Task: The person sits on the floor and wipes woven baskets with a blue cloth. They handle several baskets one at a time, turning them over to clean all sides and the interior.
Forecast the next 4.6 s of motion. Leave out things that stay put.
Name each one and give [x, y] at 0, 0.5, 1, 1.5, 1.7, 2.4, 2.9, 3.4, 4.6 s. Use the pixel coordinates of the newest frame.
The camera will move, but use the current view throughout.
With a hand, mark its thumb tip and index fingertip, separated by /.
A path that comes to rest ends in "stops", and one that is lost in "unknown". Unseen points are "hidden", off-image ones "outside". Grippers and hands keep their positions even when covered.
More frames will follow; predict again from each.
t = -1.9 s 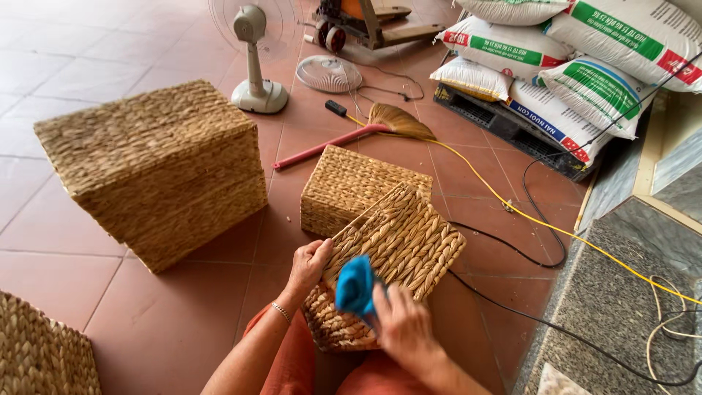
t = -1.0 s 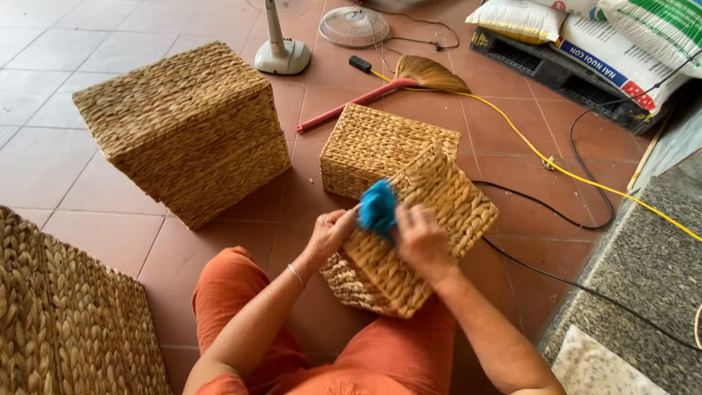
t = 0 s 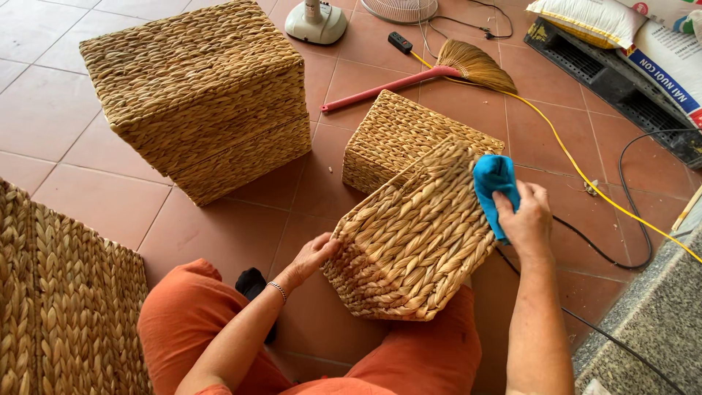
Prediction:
blue cloth: [495, 189] [520, 205] [557, 236] [463, 249] [464, 248] [436, 214] [303, 271] [443, 205] [382, 275]
rectangular woven basket: [415, 233] [398, 246] [389, 269] [368, 282] [370, 280] [374, 273] [382, 266] [378, 267] [381, 279]
left hand: [334, 241]/[341, 241] [331, 224]/[330, 237] [369, 224]/[366, 234] [403, 243]/[397, 248] [375, 258]/[360, 260] [308, 265]/[298, 270] [298, 258]/[291, 261] [302, 253]/[297, 263] [285, 268]/[277, 281]
right hand: [498, 194]/[514, 181] [522, 208]/[523, 215] [567, 245]/[552, 232] [465, 253]/[479, 241] [464, 251]/[479, 241] [428, 228]/[440, 224] [330, 287]/[325, 267] [429, 220]/[444, 210] [400, 296]/[400, 285]

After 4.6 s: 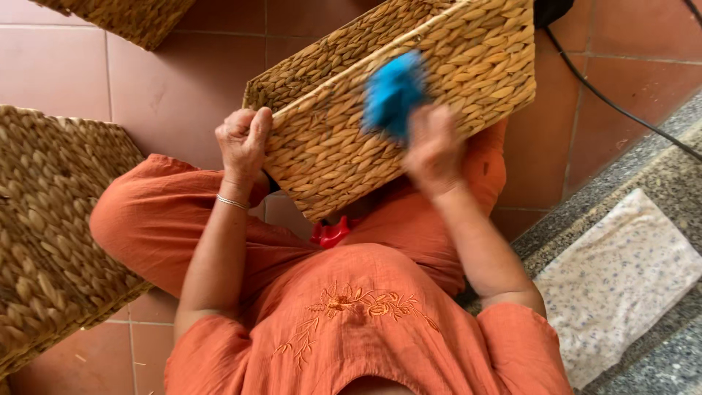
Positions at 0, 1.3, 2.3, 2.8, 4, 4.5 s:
blue cloth: [394, 95] [304, 129] [386, 35] [349, 110] outside [348, 80]
rectangular woven basket: [393, 101] [397, 79] [395, 53] [394, 58] [385, 82] [399, 77]
left hand: [269, 108]/[265, 125] [258, 92]/[262, 92] [262, 78]/[269, 76] [253, 77]/[268, 78] [255, 90]/[274, 95] [254, 97]/[269, 96]
right hand: [418, 119]/[418, 106] [340, 152]/[332, 123] [403, 70]/[409, 36] [374, 143]/[373, 114] [503, 2]/outside [382, 111]/[382, 79]

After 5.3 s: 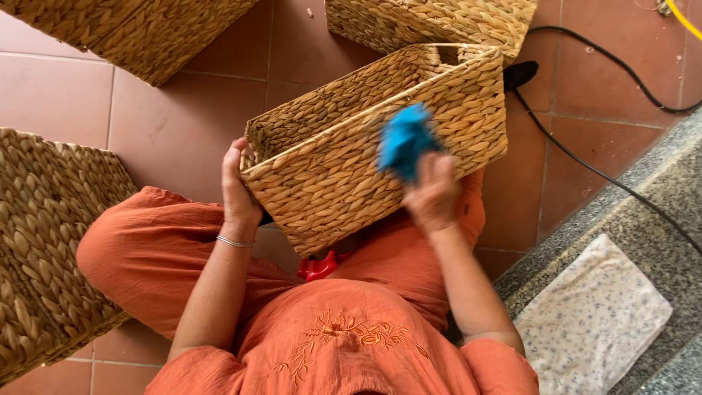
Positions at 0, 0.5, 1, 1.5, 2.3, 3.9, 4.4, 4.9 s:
blue cloth: [407, 140] [523, 148] [504, 180] [585, 145] [466, 135] hidden hidden outside
rectangular woven basket: [378, 145] [378, 158] [358, 128] [354, 141] [334, 107] hidden hidden outside
left hand: [235, 152]/[245, 143] [263, 173]/[274, 163] [230, 198]/[243, 165] [169, 172]/[200, 138] [239, 158]/[234, 148] unknown
right hand: [415, 166]/[424, 153] [526, 150]/[520, 141] [516, 162]/[504, 146] [580, 166]/[585, 144] [463, 131]/[456, 126] unknown

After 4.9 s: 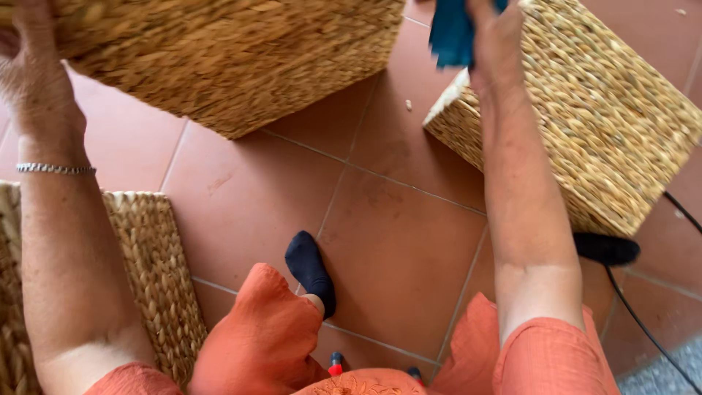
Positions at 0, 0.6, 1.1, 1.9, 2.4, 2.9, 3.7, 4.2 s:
blue cloth: [455, 31] [662, 257] [622, 246] [654, 242] [410, 239] [613, 200] [614, 178] [347, 217]
rectangular woven basket: [576, 115] [576, 115] [524, 140] [449, 248] [442, 221] [460, 222] [457, 207] [460, 197]
left hand: [45, 23]/[20, 0] [385, 132]/[380, 95] [439, 94]/[423, 90] [351, 250]/[318, 201] [322, 240]/[305, 210] [342, 235]/[334, 210] [350, 219]/[339, 193] [333, 207]/[336, 190]
right hand: [469, 12]/[469, 7] [658, 253]/[666, 250] [625, 246]/[615, 232] [645, 247]/[638, 236] [408, 267]/[428, 261] [576, 215]/[604, 220] [583, 191]/[607, 202] [365, 239]/[378, 229]

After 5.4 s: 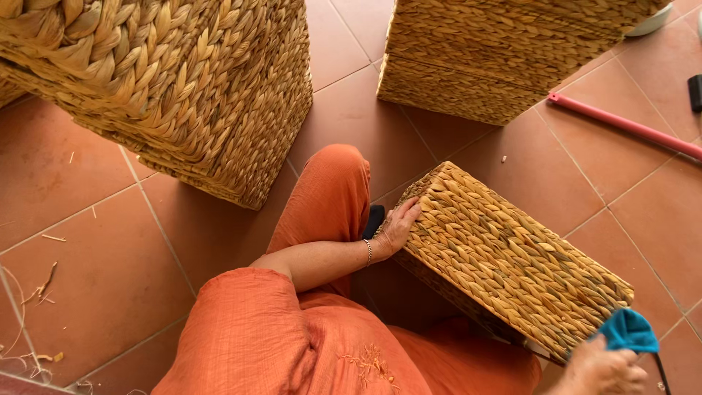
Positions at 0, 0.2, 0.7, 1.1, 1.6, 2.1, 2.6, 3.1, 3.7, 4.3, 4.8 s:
blue cloth: [627, 331] [502, 226] [609, 294] [416, 206] [623, 360] [442, 278] [472, 291] [582, 387] [445, 281] [593, 385] outside
rectangular woven basket: [510, 263] [511, 269] [501, 267] [489, 282] [478, 274] [477, 276] [466, 274] [463, 269] [473, 277] [481, 277] [492, 279]
left hand: [418, 206]/[416, 198] [414, 204]/[413, 197] [412, 214]/[412, 204] [385, 230]/[390, 219] [390, 225]/[398, 216] [376, 214]/[384, 212] [372, 214]/[382, 219] [379, 218]/[388, 216] [378, 215]/[389, 216] [422, 199]/[405, 184] [412, 210]/[415, 182]
right hand: [591, 325]/[604, 346] [478, 244]/[492, 256] [581, 304]/[600, 317] [425, 242]/[433, 239] [585, 348]/[609, 364] [451, 313]/[458, 305] [458, 324]/[463, 320] [555, 383]/outside [450, 316]/[460, 309] [592, 388]/[595, 386] outside

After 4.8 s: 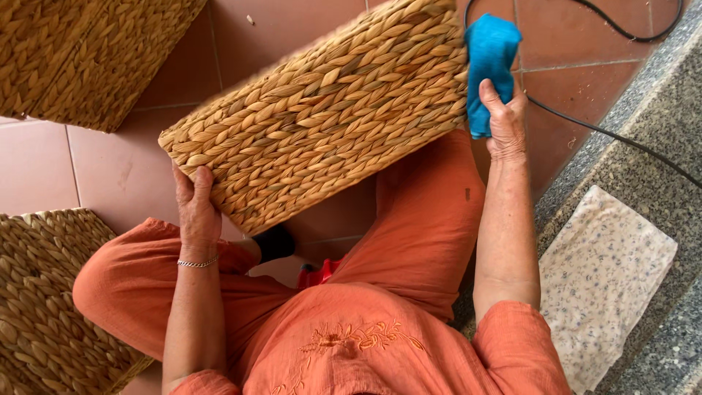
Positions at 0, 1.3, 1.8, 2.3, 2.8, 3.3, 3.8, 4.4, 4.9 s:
blue cloth: [490, 66] [487, 29] [434, 53] [294, 188] [340, 73] [349, 24] [214, 182] [335, 140] [435, 97]
rectangular woven basket: [318, 115] [332, 105] [308, 103] [335, 125] [336, 127] [341, 123] [347, 125] [336, 139] [314, 144]
left hand: [205, 168]/[183, 143] [225, 165]/[250, 154] [239, 183]/[259, 177] [262, 199]/[273, 192] [291, 205]/[258, 188] [307, 214]/[257, 192] [308, 216]/[283, 192] [266, 193]/[252, 186] [273, 192]/[251, 178]
right hand: [481, 82]/[484, 70] [480, 38]/[488, 22] [431, 73]/[445, 56] [311, 191]/[306, 181] [341, 88]/[343, 85] [370, 33]/[353, 0] [233, 184]/[215, 169] [351, 159]/[348, 151] [432, 106]/[440, 81]

